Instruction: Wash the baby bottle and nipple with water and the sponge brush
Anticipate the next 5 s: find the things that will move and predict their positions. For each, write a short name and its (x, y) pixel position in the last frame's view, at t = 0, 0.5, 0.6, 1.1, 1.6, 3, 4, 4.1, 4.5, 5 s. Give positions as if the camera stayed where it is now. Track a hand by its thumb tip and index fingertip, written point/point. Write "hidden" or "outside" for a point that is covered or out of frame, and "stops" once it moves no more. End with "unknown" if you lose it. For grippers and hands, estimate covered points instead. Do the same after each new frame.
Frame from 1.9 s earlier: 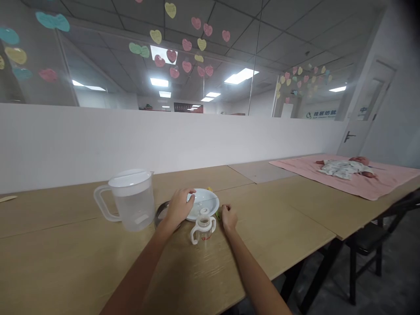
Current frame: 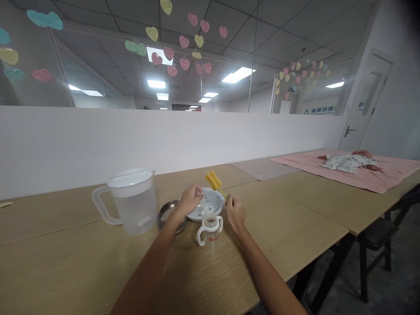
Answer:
yellow sponge brush with green handle: (217, 186) (210, 191) (209, 192) (213, 188) (208, 194) (210, 190) (213, 188) (211, 189) stops
clear nipple with weighted straw: (199, 192) (190, 176) (190, 176) (199, 176) (197, 172) hidden hidden hidden hidden hidden
clear plastic bottle cap: (212, 201) (212, 201) (212, 201) (212, 201) (212, 201) (212, 201) (190, 180) (189, 178) (195, 177) (202, 186)
left hand: (200, 196)/(202, 194) (197, 179)/(189, 172) (197, 179)/(188, 172) (199, 181)/(192, 167) (197, 176)/(191, 166) (180, 204)/(182, 205) (191, 180)/(191, 174) (189, 177)/(189, 171) (192, 175)/(190, 173) (211, 194)/(200, 185)

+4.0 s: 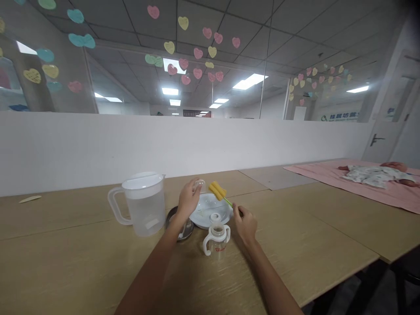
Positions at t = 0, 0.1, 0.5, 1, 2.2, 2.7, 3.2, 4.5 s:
clear nipple with weighted straw: hidden hidden hidden hidden (183, 227) (183, 227) hidden (181, 210)
clear plastic bottle cap: (199, 186) (199, 183) (204, 182) (212, 192) hidden hidden (176, 218) (176, 218)
left hand: (200, 186)/(201, 179) (198, 182)/(198, 176) (202, 181)/(199, 178) (220, 201)/(209, 191) (184, 221)/(183, 219) (183, 208)/(186, 208) unknown

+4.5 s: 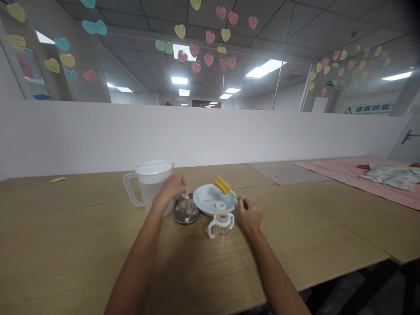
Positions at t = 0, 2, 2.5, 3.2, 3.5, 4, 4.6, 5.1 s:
clear nipple with weighted straw: (188, 195) (195, 204) stops
white bottle collar ring: (220, 207) hidden (218, 181) (190, 199) (186, 202) (186, 203) (186, 208) (186, 208)
left hand: (184, 190)/(187, 187) (221, 208)/(215, 214) (217, 187)/(211, 181) (185, 205)/(187, 200) (183, 207)/(186, 202) (185, 208)/(186, 205) (194, 198)/(195, 198) (229, 235)/(227, 221)

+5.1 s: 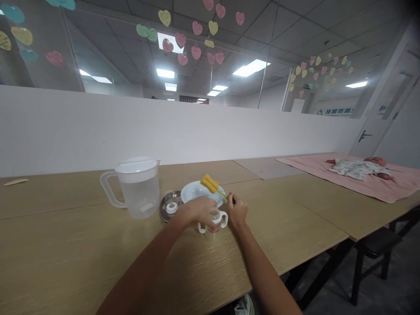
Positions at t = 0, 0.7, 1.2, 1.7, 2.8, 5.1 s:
yellow sponge brush with green handle: (215, 186) (222, 179) (208, 189) (217, 190) hidden hidden
baby bottle with white handles: (213, 221) (198, 178) (186, 181) (190, 181) (224, 215) (215, 219)
left hand: (216, 231)/(215, 218) (202, 184)/(202, 169) (191, 183)/(200, 179) (197, 184)/(204, 182) (228, 226)/(238, 198) unknown
right hand: (232, 193)/(228, 201) (233, 190)/(232, 192) (226, 194)/(226, 202) (237, 193)/(235, 198) (231, 200)/(230, 196) (223, 203)/(220, 189)

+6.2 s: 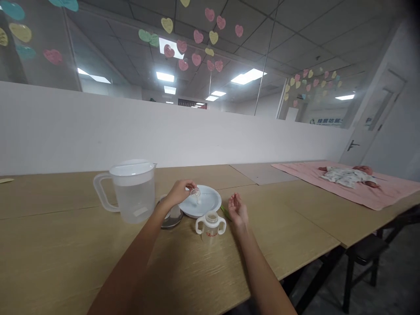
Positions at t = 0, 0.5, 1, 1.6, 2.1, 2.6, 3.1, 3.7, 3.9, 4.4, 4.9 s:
clear nipple with weighted straw: (195, 191) (199, 189) (203, 189) (204, 191) (210, 190) (210, 189) (211, 191) (214, 193) (215, 194) stops
left hand: (195, 191)/(197, 191) (200, 192)/(203, 191) (201, 190)/(203, 189) (203, 193)/(207, 192) (205, 192)/(210, 190) (203, 189)/(209, 188) (204, 192)/(210, 191) (206, 192)/(212, 192) (208, 194)/(215, 193) (211, 194)/(219, 193) (205, 195)/(217, 195)
right hand: (235, 196)/(237, 195) (240, 195)/(241, 193) (240, 195)/(243, 194) (234, 193)/(236, 193) (230, 194)/(233, 194) (229, 194)/(231, 194) (228, 194)/(230, 194) (224, 195)/(225, 195) (223, 195)/(223, 195) stops

